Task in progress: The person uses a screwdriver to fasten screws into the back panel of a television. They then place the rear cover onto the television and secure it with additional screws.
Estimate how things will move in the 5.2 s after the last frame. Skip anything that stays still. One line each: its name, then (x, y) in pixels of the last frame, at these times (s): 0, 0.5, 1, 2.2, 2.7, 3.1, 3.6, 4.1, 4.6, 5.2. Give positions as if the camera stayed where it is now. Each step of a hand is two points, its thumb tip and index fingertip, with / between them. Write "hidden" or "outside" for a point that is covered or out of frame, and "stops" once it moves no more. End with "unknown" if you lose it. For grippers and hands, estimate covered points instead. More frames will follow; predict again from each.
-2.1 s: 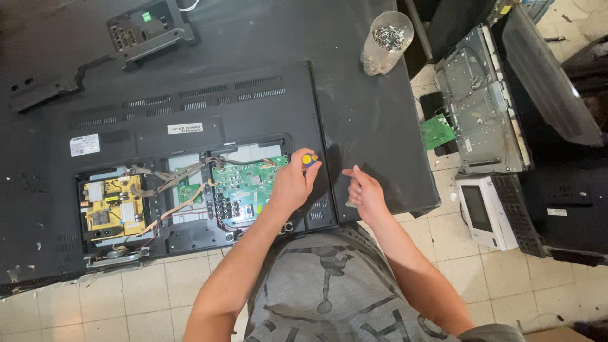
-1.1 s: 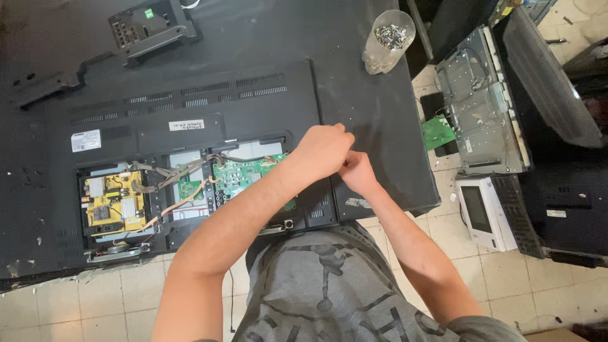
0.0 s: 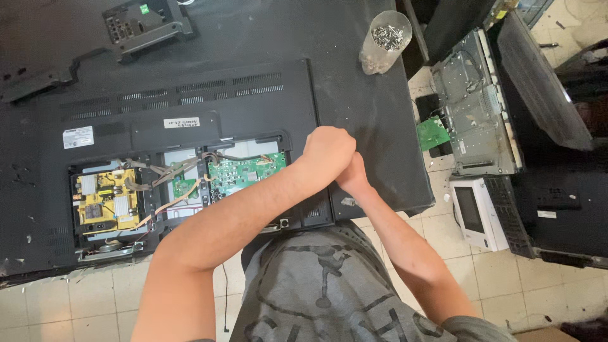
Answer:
left hand: (339, 149)/(336, 158) (344, 164)/(315, 171) (334, 160)/(324, 165) (337, 159)/(329, 175) (336, 167)/(330, 181) (331, 157)/(326, 172) (325, 160)/(317, 173) (322, 163)/(315, 158) (318, 166)/(320, 163) (317, 169)/(317, 171)
right hand: (325, 161)/(336, 169) (319, 163)/(331, 168) (325, 168)/(335, 176) (325, 175)/(329, 179) (325, 174)/(328, 176) (323, 173)/(326, 177) (322, 168)/(331, 180) (365, 167)/(362, 159) (363, 168)/(356, 161) (362, 169)/(352, 163)

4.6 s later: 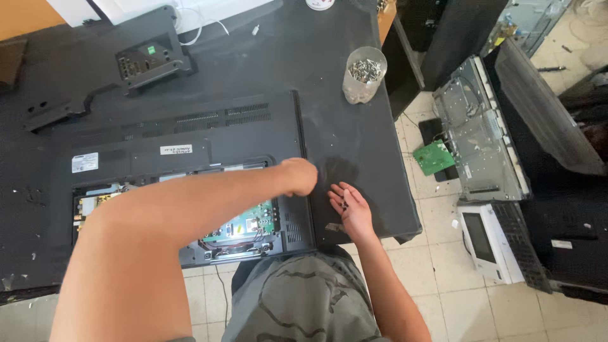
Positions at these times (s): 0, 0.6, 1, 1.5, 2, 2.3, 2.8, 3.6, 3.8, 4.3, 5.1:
blue and yellow screwdriver: hidden hidden hidden hidden hidden (289, 233) (232, 276) (260, 287) (263, 285) (293, 255) (321, 229)
left hand: (302, 188)/(305, 185) (302, 191)/(302, 193) (307, 208)/(306, 208) (302, 197)/(299, 199) (298, 194)/(299, 194) (285, 245)/(287, 231) (226, 283)/(230, 275) (262, 292)/(254, 285) (270, 288)/(257, 279) (300, 258)/(293, 247) (329, 254)/(313, 238)
right hand: (346, 191)/(341, 184) (345, 192)/(336, 186) (342, 195)/(336, 189) (339, 195)/(330, 191) (338, 199)/(336, 189) (327, 219)/(322, 216) (281, 268)/(276, 265) (304, 263)/(300, 262) (305, 258)/(299, 255) (342, 256)/(329, 258) (322, 244)/(322, 239)

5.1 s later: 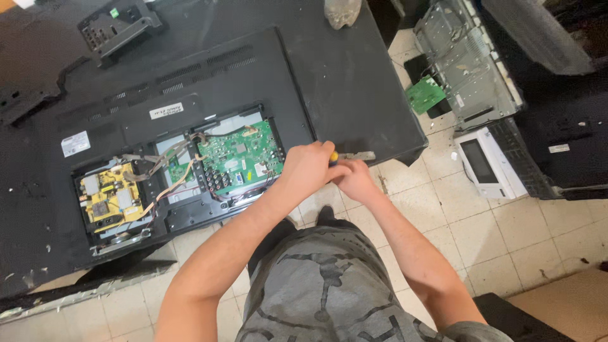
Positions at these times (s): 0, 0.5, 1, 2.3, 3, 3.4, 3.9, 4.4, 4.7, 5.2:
blue and yellow screwdriver: (333, 157) hidden hidden hidden hidden hidden hidden hidden hidden (252, 229)
left hand: (346, 170)/(327, 159) (339, 171)/(324, 180) (330, 176)/(329, 178) (328, 185)/(326, 190) (329, 173)/(322, 172) (327, 176)/(323, 180) (322, 178)/(320, 182) (327, 181)/(321, 191) (322, 187)/(320, 190) (251, 238)/(251, 231)
right hand: (335, 177)/(334, 173) (329, 181)/(333, 181) (328, 185)/(334, 179) (326, 187)/(331, 182) (336, 175)/(338, 184) (330, 186)/(329, 195) (325, 178)/(325, 194) (326, 181)/(326, 195) (330, 189)/(325, 193) (343, 191)/(340, 182)

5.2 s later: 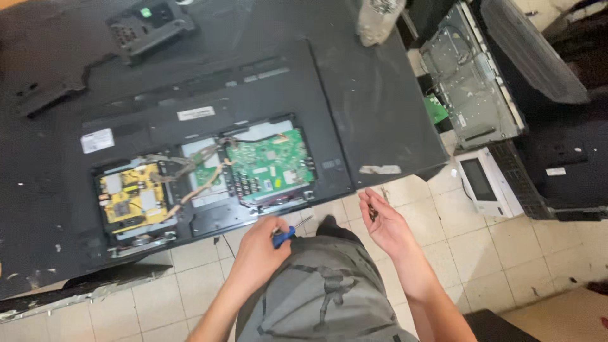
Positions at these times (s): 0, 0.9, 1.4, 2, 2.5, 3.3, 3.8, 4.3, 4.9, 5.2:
blue and yellow screwdriver: (288, 234) (183, 269) (171, 278) (137, 277) (83, 286) (146, 229) (192, 221) hidden hidden hidden
handful of small black screws: (372, 213) (262, 255) (238, 251) (213, 259) (170, 270) hidden hidden hidden hidden hidden
left hand: (286, 243)/(287, 235) (164, 256)/(160, 246) (153, 286)/(142, 284) (123, 282)/(112, 282) (87, 285)/(68, 283) (159, 234)/(150, 216) (199, 228)/(200, 210) (207, 233)/(201, 230) (210, 237)/(209, 245) (213, 232)/(216, 225)
right hand: (372, 200)/(368, 191) (256, 231)/(250, 235) (230, 235)/(225, 238) (206, 240)/(200, 242) (163, 248)/(162, 250) (221, 240)/(209, 258) (237, 231)/(230, 233) (224, 223)/(229, 233) (244, 222)/(252, 233) (239, 225)/(248, 235)

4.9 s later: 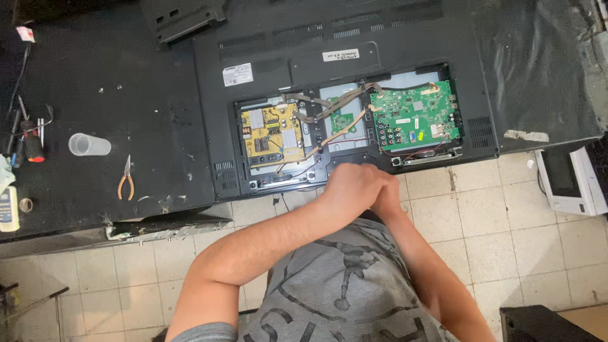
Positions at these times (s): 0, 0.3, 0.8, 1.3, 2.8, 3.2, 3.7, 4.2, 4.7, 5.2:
blue and yellow screwdriver: hidden hidden hidden hidden (181, 102) (182, 96) (150, 82) (205, 168) (232, 212) (234, 203)
black plastic TV rear cover: (195, 15) (195, 15) (195, 15) (195, 15) outside outside outside (316, 76) (334, 112) (312, 111)
left hand: (371, 180)/(369, 188) (371, 175)/(373, 170) (374, 177)/(369, 189) (370, 177)/(366, 189) (168, 50)/(157, 62) (168, 43)/(158, 57) (149, 31)/(147, 47) (216, 131)/(208, 129) (234, 173)/(226, 174) (221, 166)/(227, 181)
right hand: (365, 177)/(373, 188) (363, 178)/(373, 189) (357, 179)/(368, 189) (351, 180)/(359, 183) outside outside outside (461, 80)/(466, 86) (459, 109)/(463, 119) outside/(444, 8)

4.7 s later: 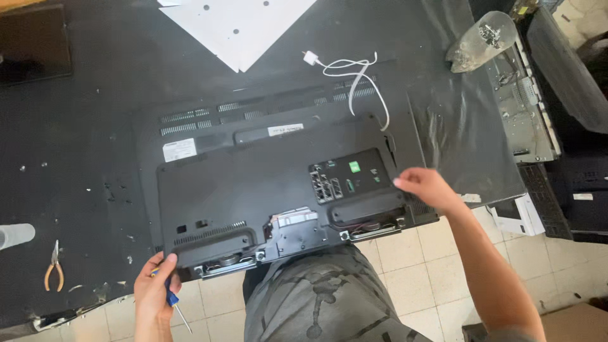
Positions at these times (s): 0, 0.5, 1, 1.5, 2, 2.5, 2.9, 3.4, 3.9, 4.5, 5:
blue and yellow screwdriver: (173, 300) (177, 285) (154, 254) hidden hidden hidden hidden (150, 241) (169, 252) (169, 259) (134, 276)
black plastic TV rear cover: (277, 184) (262, 169) (254, 167) (261, 172) (269, 169) (263, 178) (266, 171) (263, 182) (284, 196) (285, 198) (283, 186)
white cable with plug: (351, 74) (343, 60) (335, 53) (324, 64) (316, 64) outside (359, 13) (359, 13) hidden hidden hidden
left hand: (173, 256)/(166, 255) (160, 246)/(168, 261) (168, 237)/(153, 243) (335, 94)/(304, 86) (343, 95)/(314, 85) (346, 112)/(324, 115) (303, 105)/(292, 103) (175, 227)/(152, 233) (192, 240)/(173, 240) (190, 245)/(172, 247) (144, 223)/(143, 226)
right hand: (395, 181)/(400, 188) (371, 69)/(378, 78) (357, 32)/(364, 45) (315, 67)/(338, 62) (317, 71)/(322, 72) (356, 10)/outside (367, 118)/(375, 124) (363, 159)/(374, 158) (392, 185)/(404, 186) (388, 181)/(401, 185) (400, 155)/(415, 178)

